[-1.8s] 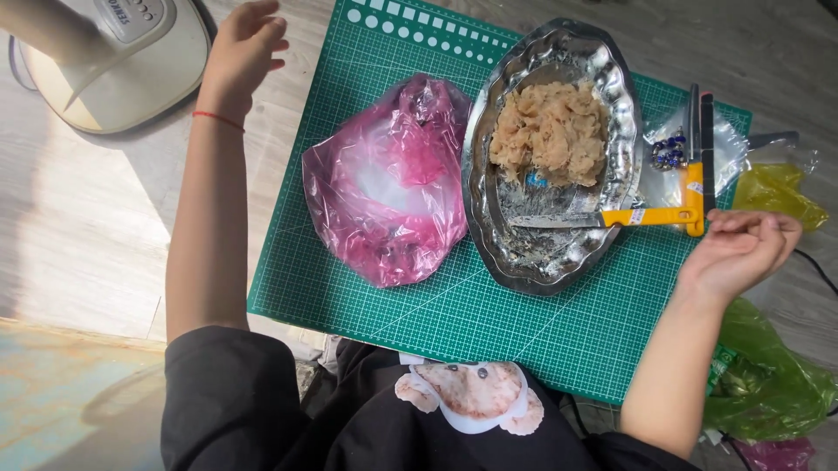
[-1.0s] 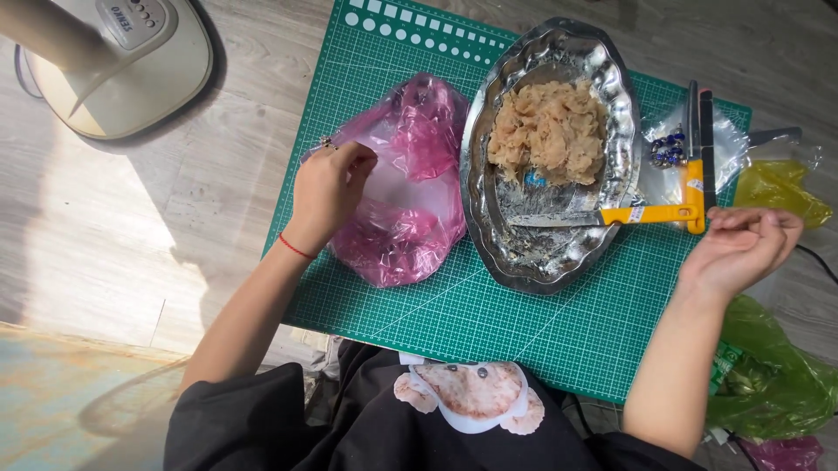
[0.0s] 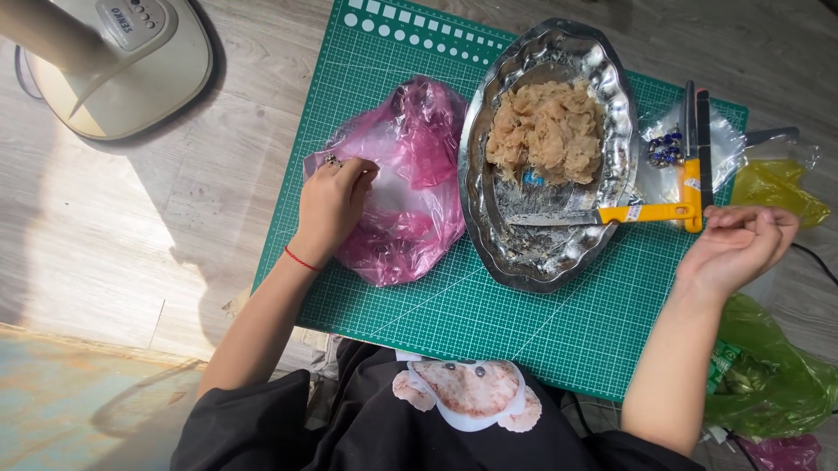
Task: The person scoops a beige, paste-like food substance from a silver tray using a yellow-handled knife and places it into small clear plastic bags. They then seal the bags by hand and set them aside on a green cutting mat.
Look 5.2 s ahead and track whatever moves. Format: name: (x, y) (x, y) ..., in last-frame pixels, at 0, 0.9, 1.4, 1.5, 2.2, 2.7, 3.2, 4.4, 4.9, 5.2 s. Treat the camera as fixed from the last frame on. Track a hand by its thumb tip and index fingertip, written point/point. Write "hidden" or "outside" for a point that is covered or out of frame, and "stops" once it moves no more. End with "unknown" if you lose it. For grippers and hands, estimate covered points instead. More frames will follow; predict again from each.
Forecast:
yellow-handled knife: (600, 216) (600, 216) (600, 216) (600, 216) (602, 214) (612, 206) (580, 208) (594, 206) (610, 211) (611, 215)
small clear plastic wrapper: (381, 177) (550, 275) (550, 254) (543, 258) (524, 235) (454, 151) (452, 148) (469, 149) (470, 146) (498, 133)
small lump of beige paste: hidden hidden hidden hidden hidden hidden hidden hidden (511, 197) (519, 216)
left hand: (369, 173)/(370, 171) (533, 269)/(544, 273) (529, 266)/(530, 237) (537, 286)/(543, 229) (499, 212)/(534, 203) (425, 141)/(440, 112) (425, 146)/(440, 117) (428, 149)/(445, 123) (432, 148)/(449, 121) (468, 119)/(492, 97)
right hand: (757, 217)/(756, 222) (536, 297)/(541, 279) (582, 246)/(569, 245) (566, 260)/(559, 257) (668, 195)/(672, 188) (663, 238)/(663, 228) (613, 229)/(625, 232) (639, 215)/(646, 222) (662, 205)/(669, 218) (664, 193)/(671, 199)

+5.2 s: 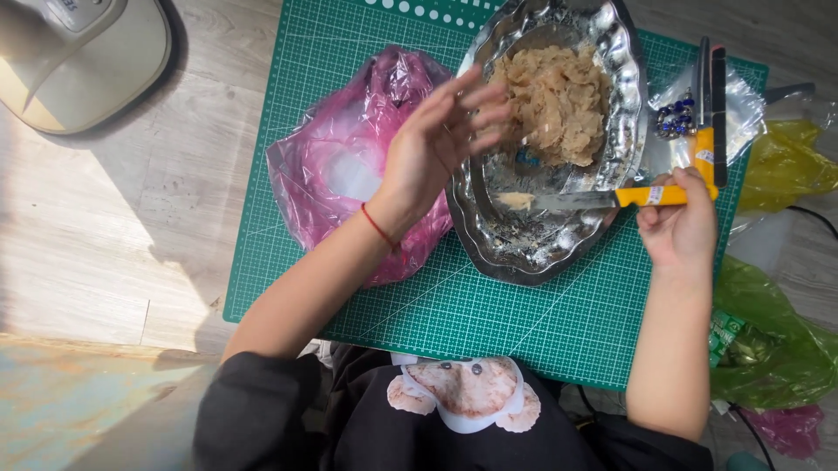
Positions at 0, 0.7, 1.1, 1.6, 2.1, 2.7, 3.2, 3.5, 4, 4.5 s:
yellow-handled knife: (615, 198) (518, 269) (636, 262) (602, 204) (586, 215) (600, 205) (603, 199) (580, 202) (578, 226) (583, 222)
small clear plastic wrapper: (487, 115) (438, 101) (432, 94) (442, 98) (442, 100) (450, 99) (446, 99) (450, 99) (427, 101) (439, 106)
small lump of beige paste: (515, 200) (495, 195) (504, 205) stops
left hand: (451, 101)/(479, 73) (408, 95)/(428, 63) (401, 92)/(421, 58) (404, 92)/(431, 65) stops
right hand: (674, 172)/(682, 178) (501, 336)/(535, 338) (718, 301)/(718, 300) (633, 241)/(649, 240) (610, 254)/(626, 253) (637, 243)/(654, 244) (638, 229)/(662, 223) (605, 237)/(604, 221) (593, 264)/(596, 253) (604, 254)/(603, 235)

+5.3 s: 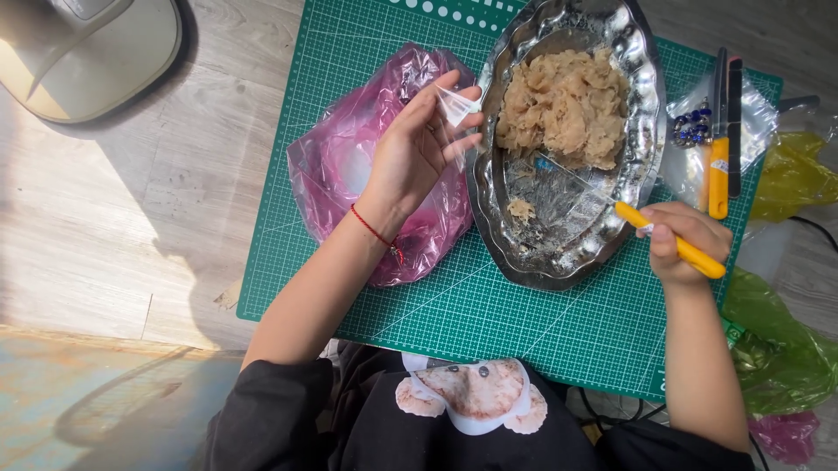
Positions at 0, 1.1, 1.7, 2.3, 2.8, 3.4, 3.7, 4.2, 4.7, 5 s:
yellow-handled knife: (619, 207) (576, 297) (643, 248) (635, 232) (653, 236) (625, 284) (671, 288) (619, 224) (615, 214) (619, 203)
small clear plastic wrapper: (454, 118) (459, 121) (461, 119) (473, 131) (496, 138) (527, 201) (527, 202) (520, 177) (529, 189) (534, 209)
small lump of beige paste: (521, 208) (521, 208) (526, 218) (527, 221) (566, 223) (521, 201) (517, 200) (507, 173) (517, 188) (528, 205)
left hand: (436, 96)/(459, 74) (435, 101)/(460, 78) (433, 100)/(457, 75) (450, 109)/(473, 97) (479, 119)/(507, 109) (516, 175)/(553, 177) (512, 173)/(549, 177) (500, 147)/(538, 142) (506, 152)/(552, 160) (520, 168)/(567, 181)
right hand: (661, 225)/(645, 217) (583, 336)/(591, 317) (700, 246)/(695, 255) (689, 216)/(672, 229) (688, 217)/(687, 229) (634, 331)/(653, 318) (690, 334)/(707, 323) (672, 215)/(662, 221) (718, 221)/(709, 216) (607, 255)/(628, 244)

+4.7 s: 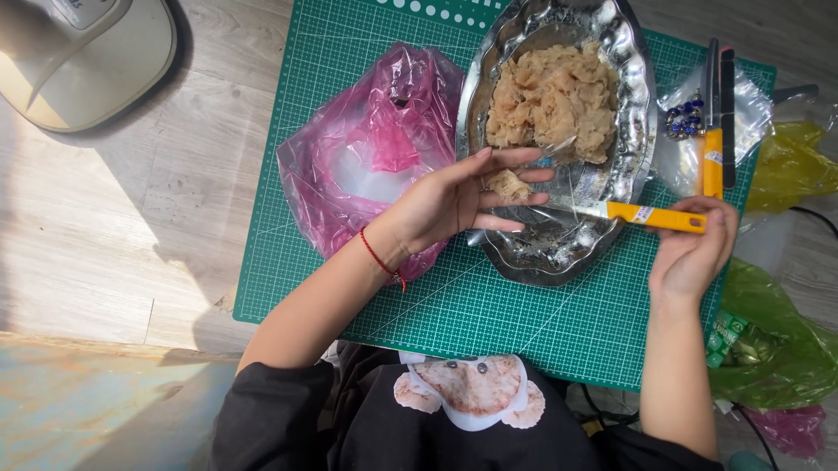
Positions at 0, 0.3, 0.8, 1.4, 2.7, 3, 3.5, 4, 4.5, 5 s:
small clear plastic wrapper: (517, 187) (523, 207) (536, 233) (542, 230) (547, 221) (539, 213) (504, 179) (464, 137) stops
small lump of beige paste: (507, 186) (518, 203) (531, 234) (529, 230) (533, 222) (529, 212) (506, 172) (454, 125) stops
left hand: (492, 150)/(540, 157) (507, 166)/(556, 177) (527, 195)/(563, 217) (548, 246)/(558, 217) (533, 199)/(552, 207) (521, 183)/(545, 193) (486, 147)/(520, 150) (422, 109)/(453, 96) (421, 109)/(453, 98) (424, 112)/(456, 103)
right hand: (713, 215)/(704, 209) (599, 251)/(619, 240) (545, 234)/(559, 224) (550, 225)/(566, 238) (573, 226)/(579, 223) (561, 246)/(564, 237) (672, 211)/(751, 170) (683, 212)/(663, 201) (664, 261)/(661, 238) (659, 237)/(653, 226)

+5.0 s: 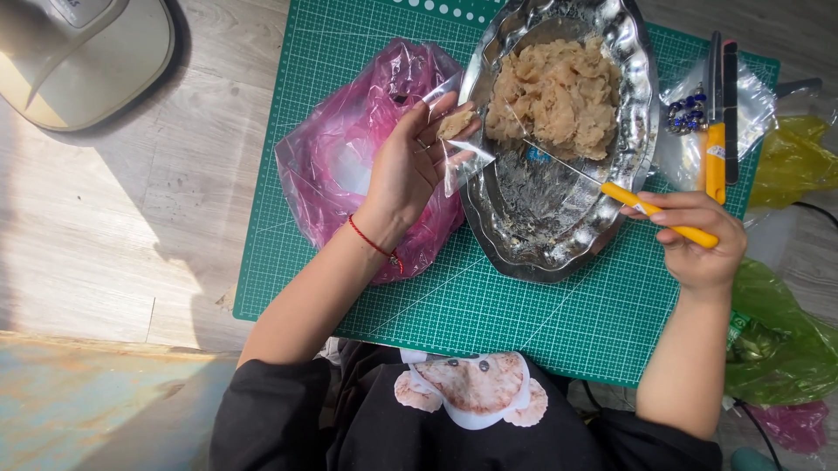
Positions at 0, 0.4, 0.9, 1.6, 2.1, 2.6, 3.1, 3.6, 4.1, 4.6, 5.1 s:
yellow-handled knife: (605, 188) (605, 194) (606, 204) (627, 217) (623, 226) (628, 225) (645, 252) (626, 246) (640, 250) (644, 256) (647, 262)
small clear plastic wrapper: (463, 133) (464, 133) (462, 132) (505, 168) (505, 174) (505, 190) (511, 202) stops
small lump of beige paste: (456, 124) (456, 124) (455, 123) (502, 164) (504, 168) (508, 182) (512, 195) (507, 194) (508, 194) (505, 194) (514, 198)
left hand: (423, 107)/(456, 97) (425, 106)/(457, 98) (425, 106)/(456, 98) (474, 134)/(509, 137) (474, 134)/(513, 147) (495, 155)/(529, 171) (491, 154)/(522, 180) (494, 158)/(526, 184) (492, 156)/(526, 178) (489, 151)/(524, 180) (493, 158)/(531, 181)
right hand: (661, 231)/(654, 220) (658, 235)/(652, 223) (671, 244)/(659, 230) (704, 263)/(697, 251) (699, 279)/(693, 260) (749, 266)/(706, 243) (723, 303)/(730, 288) (695, 311)/(708, 293) (717, 323)/(729, 300) (718, 327)/(728, 309) (724, 333)/(734, 314)

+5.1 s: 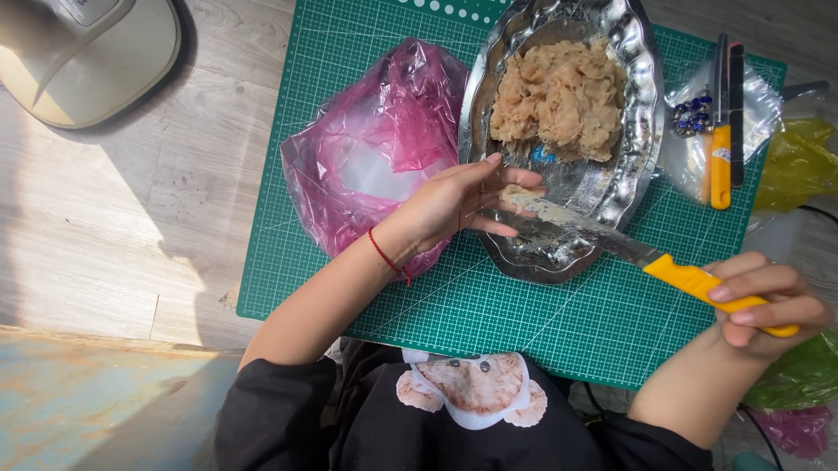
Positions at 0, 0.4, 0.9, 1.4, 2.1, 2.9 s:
yellow-handled knife: (652, 263) (649, 261) (769, 245) (622, 211) (591, 230) (596, 224)
small clear plastic wrapper: (516, 204) (513, 202) (521, 183) (519, 185) (519, 192) (546, 232)
small lump of beige paste: (519, 198) (513, 194) (521, 179) (518, 181) (519, 190) (541, 240)
left hand: (499, 158)/(536, 181) (496, 155)/(534, 180) (504, 180)/(536, 158) (517, 201)/(538, 160) (514, 178)/(521, 179) (544, 221)/(548, 224)
right hand: (729, 336)/(740, 316) (723, 336)/(733, 320) outside/(824, 271) (733, 176)/(690, 193) (637, 272)/(636, 238) (562, 236)/(559, 237)

